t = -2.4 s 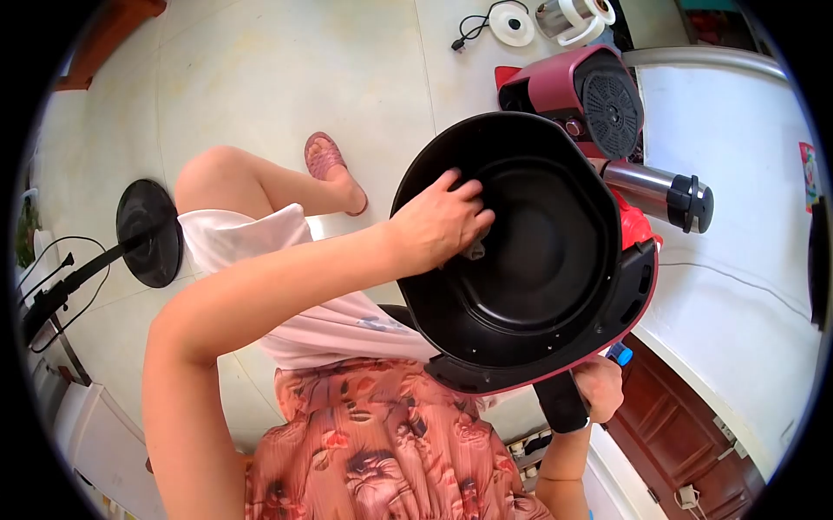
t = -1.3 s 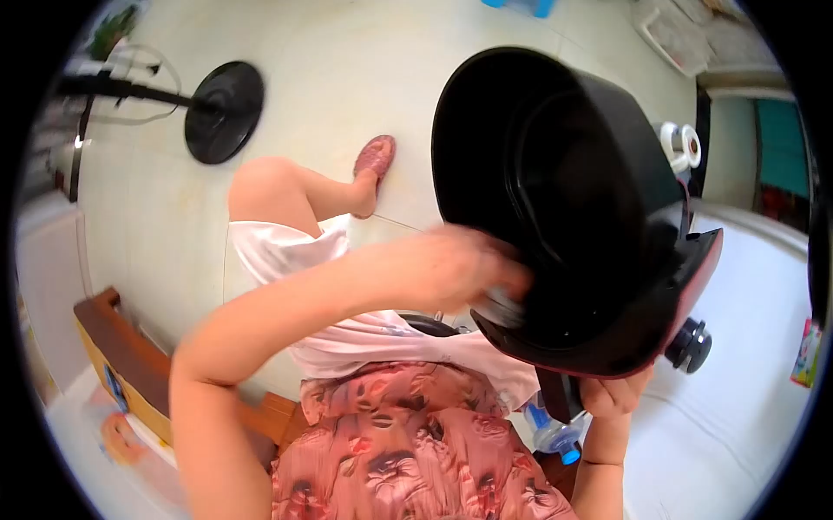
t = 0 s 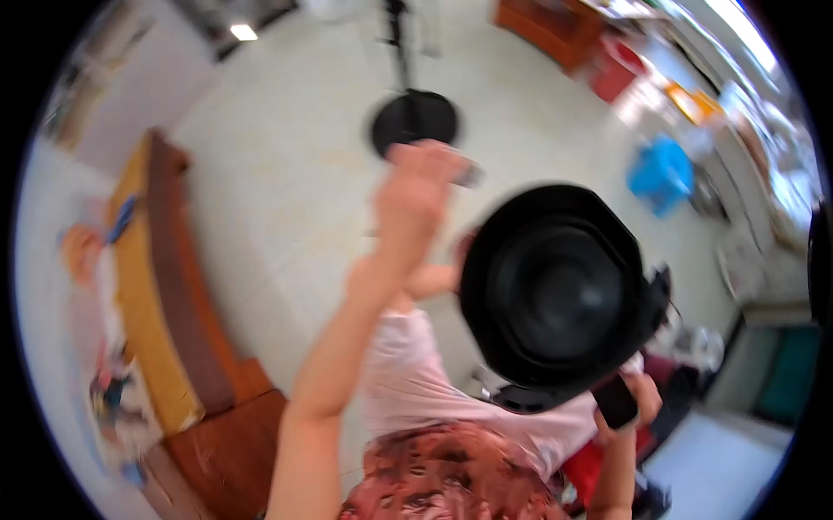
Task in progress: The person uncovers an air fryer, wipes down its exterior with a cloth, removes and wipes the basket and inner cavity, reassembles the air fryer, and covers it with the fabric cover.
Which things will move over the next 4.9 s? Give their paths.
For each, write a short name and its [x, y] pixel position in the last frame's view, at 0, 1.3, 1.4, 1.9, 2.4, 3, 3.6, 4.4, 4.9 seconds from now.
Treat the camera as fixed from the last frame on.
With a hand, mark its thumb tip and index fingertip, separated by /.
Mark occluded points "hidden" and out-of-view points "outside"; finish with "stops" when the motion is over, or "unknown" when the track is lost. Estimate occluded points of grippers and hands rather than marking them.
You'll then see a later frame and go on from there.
black air fryer basket with maroon front: [560, 296] [589, 386] [580, 390] [584, 398] [608, 381] [648, 440] [624, 437] [630, 414] [633, 427]
gray cleaning cloth: [466, 174] [606, 272] [644, 342] [605, 250] [660, 427] [659, 354] [623, 342] [628, 345] [627, 375]
left hand: [441, 183]/[460, 165] [600, 261]/[614, 264] [635, 321]/[651, 329] [630, 288]/[640, 287] [650, 428]/[661, 424] [653, 347]/[663, 347] [616, 390]/[621, 391] [634, 392]/[640, 397] [626, 412]/[625, 416]
right hand: [605, 393]/[621, 381] [569, 466]/[582, 465] [568, 471]/[579, 471] [574, 472]/[583, 470] [594, 459]/[601, 464] [606, 498]/[608, 508] [590, 506]/[604, 509] [609, 476]/[619, 476] [615, 493]/[626, 487]

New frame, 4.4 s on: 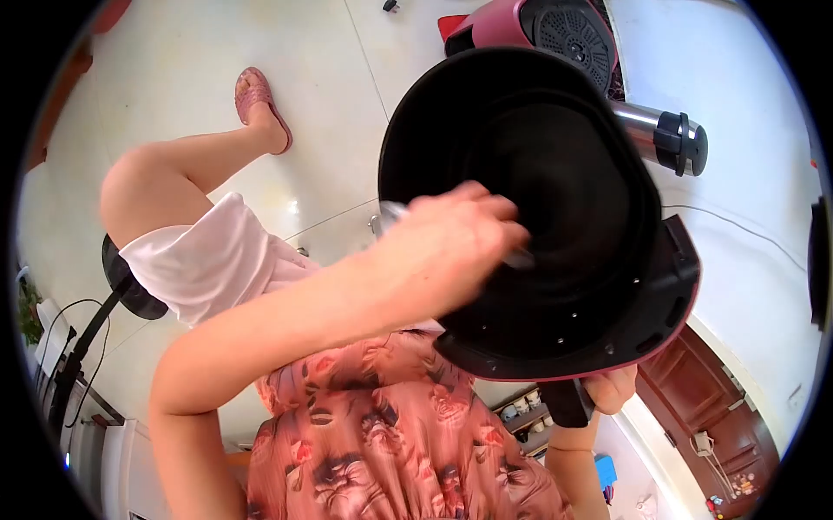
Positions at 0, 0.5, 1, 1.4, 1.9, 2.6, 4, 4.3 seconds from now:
black air fryer basket with maroon front: [536, 218] [564, 206] [548, 209] [546, 235] [501, 257] [564, 193] [505, 214] [464, 227]
gray cleaning cloth: [393, 217] [461, 202] [375, 156] [413, 114] [471, 56] [411, 216] [502, 25] [487, 88]
left hand: [488, 261]/[509, 247] [515, 271]/[522, 262] [416, 264]/[432, 249] [411, 195]/[419, 184] [483, 159]/[489, 154] [385, 185]/[407, 181] [453, 53]/[491, 11] [506, 86]/[531, 71]
right hand: [564, 375]/[579, 370] [606, 347]/[615, 337] [578, 339]/[601, 336] [575, 353]/[592, 357] [563, 371]/[584, 362] [564, 330]/[584, 335] [550, 322]/[567, 316] [533, 330]/[555, 321]

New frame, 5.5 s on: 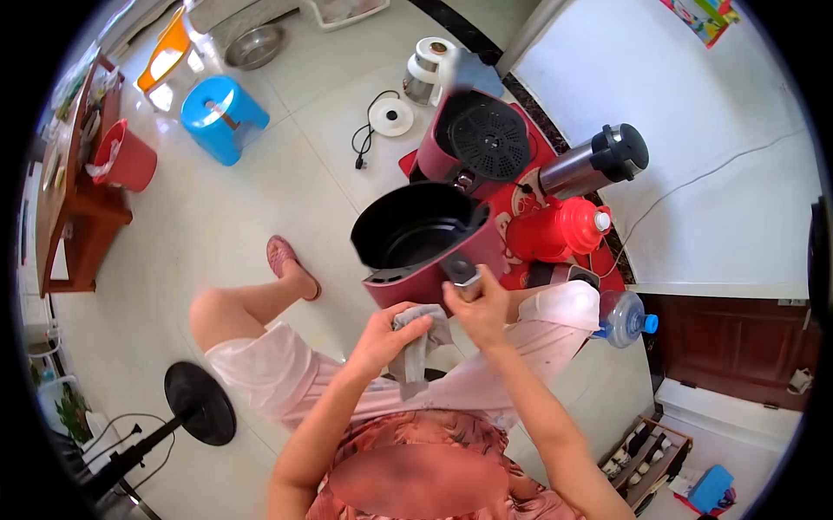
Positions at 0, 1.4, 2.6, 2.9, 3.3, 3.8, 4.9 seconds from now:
black air fryer basket with maroon front: [424, 244] [382, 207] [414, 230] [420, 241] [414, 268] [420, 264] [383, 244]
gray cleaning cloth: [419, 341] [390, 294] hidden hidden hidden hidden [370, 318]
black perforated air fryer tray: [491, 140] [484, 133] [573, 207] [547, 214] [442, 230] [431, 249] [385, 246]
left hand: [431, 318]/[433, 316] [403, 268]/[398, 270] [411, 322]/[404, 315] [417, 334]/[401, 322] [408, 340]/[399, 327] [400, 344]/[394, 335] [387, 292]/[383, 296]
right hand: [446, 285]/[464, 285] [504, 149]/[498, 138] [581, 199]/[578, 190] [539, 216]/[537, 206] [450, 230]/[450, 228] [429, 250]/[431, 250] [497, 299]/[493, 290]

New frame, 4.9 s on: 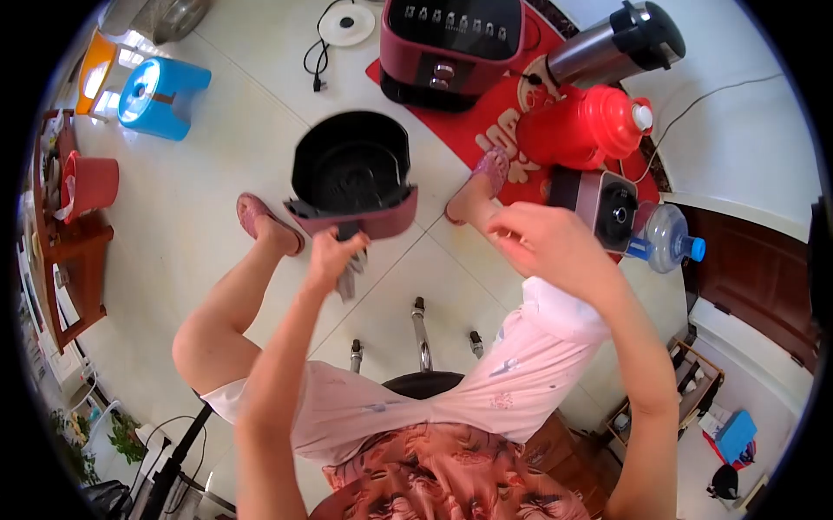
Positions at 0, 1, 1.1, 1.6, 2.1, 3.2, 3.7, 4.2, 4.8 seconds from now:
black air fryer basket with maroon front: [351, 175] [287, 141] stops
gray cleaning cloth: [350, 274] [295, 226] [295, 226] [304, 254] [494, 193] [513, 130] [523, 69] [507, 30] [598, 75]
black perforated air fryer tray: [354, 178] [294, 141] stops
left hand: [365, 237]/[362, 241] [301, 195]/[300, 195] [300, 197]/[299, 197] [283, 221]/[287, 229] [499, 144]/[502, 151] [423, 62]/[419, 21] [429, 59]/[439, 7] [492, 28]/[483, 27] [610, 54]/[590, 54]
right hand: [507, 241]/[499, 228] [399, 222]/[397, 219] [398, 221]/[396, 218] [413, 225]/[409, 222] [486, 178]/[491, 150] [531, 130]/[500, 117] [524, 72]/[526, 51] [525, 5]/[513, 13] [619, 74]/[599, 64]

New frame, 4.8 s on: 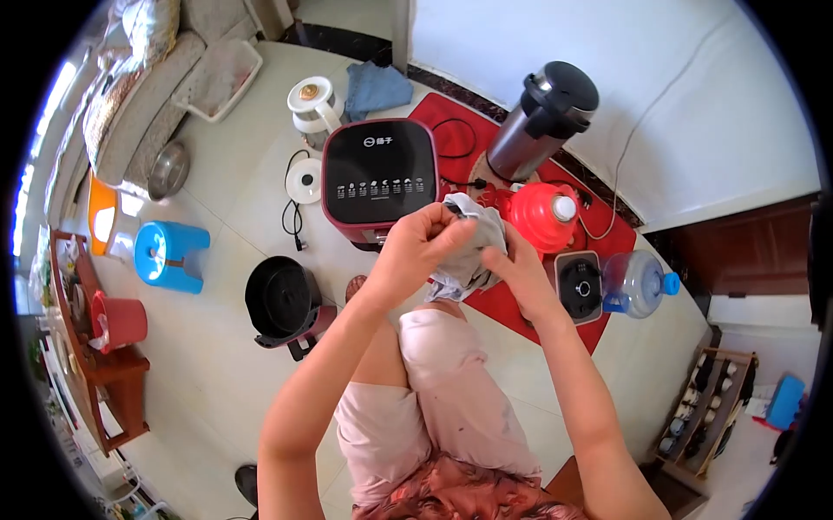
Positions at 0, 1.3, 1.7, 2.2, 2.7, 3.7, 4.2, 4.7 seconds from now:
gray cleaning cloth: [469, 247] [503, 345] [434, 273] [415, 238] [389, 180] [352, 184] [362, 125] [395, 233]
left hand: [469, 229]/[457, 232] [494, 332]/[512, 327] [398, 285]/[415, 238] [400, 237]/[408, 213] [336, 219]/[321, 201] [337, 218]/[321, 200] [337, 219]/[321, 202] [324, 234]/[312, 213]
right hand: [484, 240]/[479, 219] [507, 341]/[497, 294] [439, 282]/[444, 248] [416, 233]/[417, 221] [405, 193]/[391, 169] [372, 185]/[346, 180] [375, 128]/[359, 117] [422, 231]/[394, 234]

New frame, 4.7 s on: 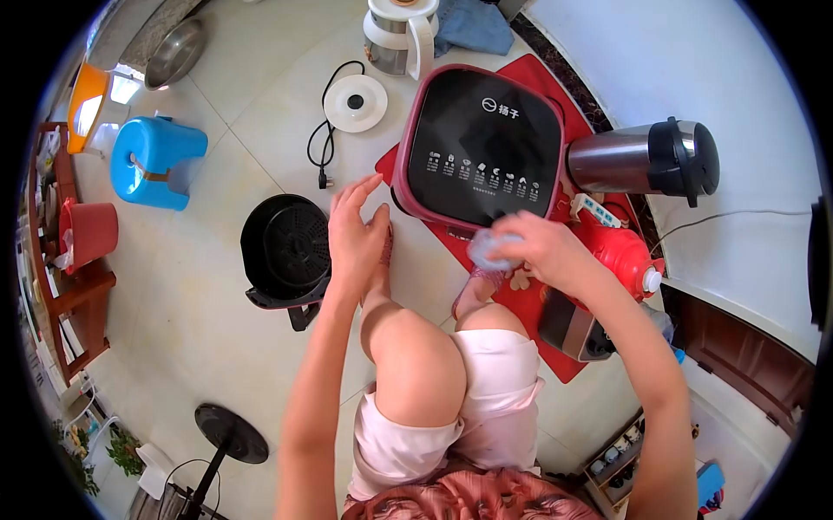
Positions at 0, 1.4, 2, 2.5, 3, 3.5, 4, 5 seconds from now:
gray cleaning cloth: [493, 250] hidden hidden [502, 245] [490, 230] [489, 192] [467, 185] [420, 174]

